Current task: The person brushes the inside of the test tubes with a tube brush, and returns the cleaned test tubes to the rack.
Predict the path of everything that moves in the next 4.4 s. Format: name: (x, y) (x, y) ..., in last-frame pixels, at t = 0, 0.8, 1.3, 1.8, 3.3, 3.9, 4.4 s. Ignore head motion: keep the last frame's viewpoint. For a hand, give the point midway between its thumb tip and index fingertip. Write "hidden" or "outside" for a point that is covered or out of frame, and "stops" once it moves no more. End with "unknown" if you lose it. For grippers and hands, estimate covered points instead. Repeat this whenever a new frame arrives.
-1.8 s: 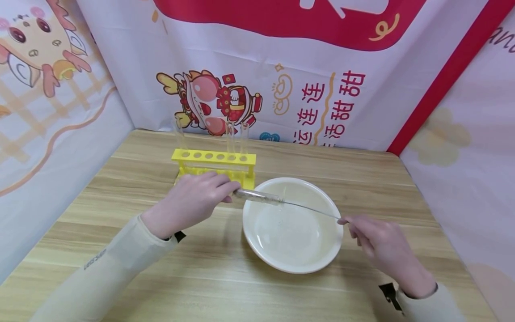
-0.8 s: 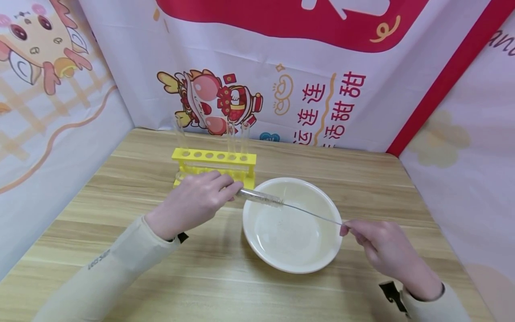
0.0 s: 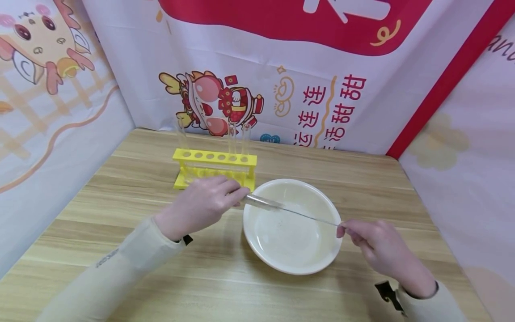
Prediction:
wire test tube brush: (295, 213) (265, 207) (262, 208) (261, 208) (284, 207) (290, 206) (292, 206)
clear glass test tube: (233, 195) (252, 199) (248, 200) (245, 202) (229, 197) (227, 196) (225, 195)
left hand: (243, 197) (256, 199) (253, 201) (251, 206) (236, 199) stops
right hand: (341, 234) (307, 234) (304, 231) (305, 220) (334, 213) (343, 212) (344, 211)

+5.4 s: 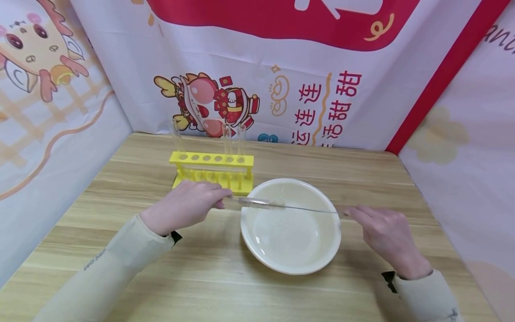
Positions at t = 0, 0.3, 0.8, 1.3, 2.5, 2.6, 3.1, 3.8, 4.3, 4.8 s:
wire test tube brush: (299, 208) (304, 210) (321, 212) (339, 218) (328, 228) (327, 228) (323, 226) (321, 227) (319, 227) (315, 228)
clear glass test tube: (219, 199) (217, 197) (209, 195) (199, 189) (198, 142) (191, 120) (193, 119) (201, 132) (203, 144) (204, 149)
left hand: (225, 202) (223, 203) (215, 199) (206, 194) (203, 146) (197, 136) (199, 125) (205, 135) (206, 145) (205, 149)
right hand: (352, 212) (357, 214) (374, 216) (393, 219) (372, 226) (370, 226) (364, 227) (361, 227) (359, 229) (354, 231)

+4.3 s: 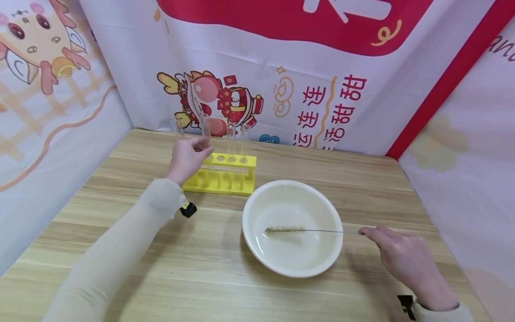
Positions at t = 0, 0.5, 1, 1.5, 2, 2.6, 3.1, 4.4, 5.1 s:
wire test tube brush: (322, 231) (318, 231) (309, 230) (314, 232) (319, 237) (323, 224) (328, 214) (323, 221) (321, 223)
clear glass test tube: (232, 152) (232, 152) (232, 152) (232, 152) (232, 150) (233, 138) (232, 139) (221, 190) (226, 192)
left hand: (209, 144) (207, 148) (203, 146) (219, 149) (233, 145) (233, 134) (239, 135) (232, 197) (237, 195)
right hand: (363, 233) (357, 235) (345, 232) (349, 235) (358, 240) (363, 237) (374, 235) (372, 242) (364, 242)

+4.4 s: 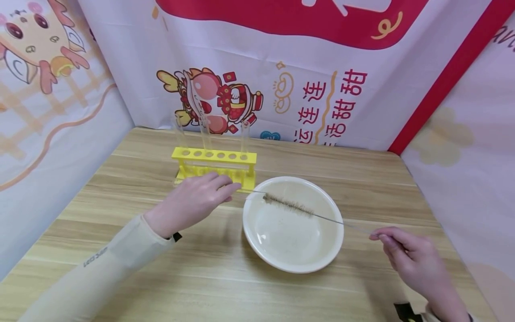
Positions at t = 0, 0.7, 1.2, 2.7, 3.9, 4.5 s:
wire test tube brush: (323, 217) (321, 219) (315, 217) (283, 210) (261, 203) (262, 199)
clear glass test tube: (220, 187) (225, 189) (234, 191) (243, 195) (251, 197) (251, 195)
left hand: (232, 194) (237, 191) (244, 193) (255, 199) (265, 200) (266, 198)
right hand: (373, 238) (365, 238) (357, 235) (326, 227) (299, 224) (303, 221)

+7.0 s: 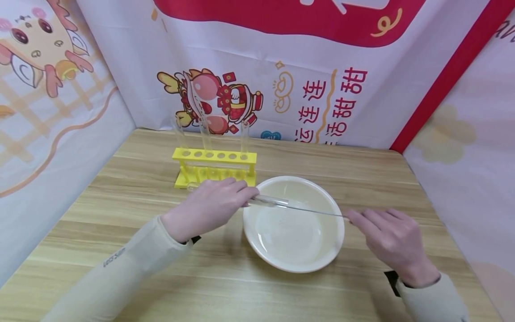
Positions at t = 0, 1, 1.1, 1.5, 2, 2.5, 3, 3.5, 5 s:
wire test tube brush: (300, 209) (310, 212) (310, 212) (313, 214) (314, 215) (312, 219) (308, 220) (304, 220) (291, 217)
right hand: (345, 214) (356, 216) (358, 217) (360, 218) (363, 220) (357, 227) (352, 230) (347, 230) (331, 232)

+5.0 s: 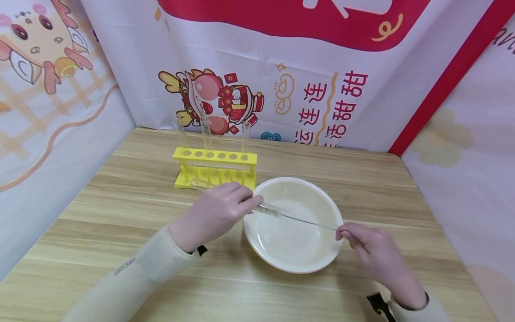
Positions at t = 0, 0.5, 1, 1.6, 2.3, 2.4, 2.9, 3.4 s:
wire test tube brush: (293, 218) (271, 211) (266, 210) (264, 211) (276, 211) (277, 211) (288, 215) (297, 217)
clear glass test tube: (240, 199) (254, 203) (256, 205) (253, 208) (252, 206) (251, 206) (245, 204) (242, 203)
left hand: (253, 204) (267, 207) (268, 207) (265, 213) (263, 212) (263, 211) (256, 207) (254, 208)
right hand: (334, 234) (314, 238) (307, 235) (308, 226) (327, 219) (329, 218) (335, 218) (344, 219)

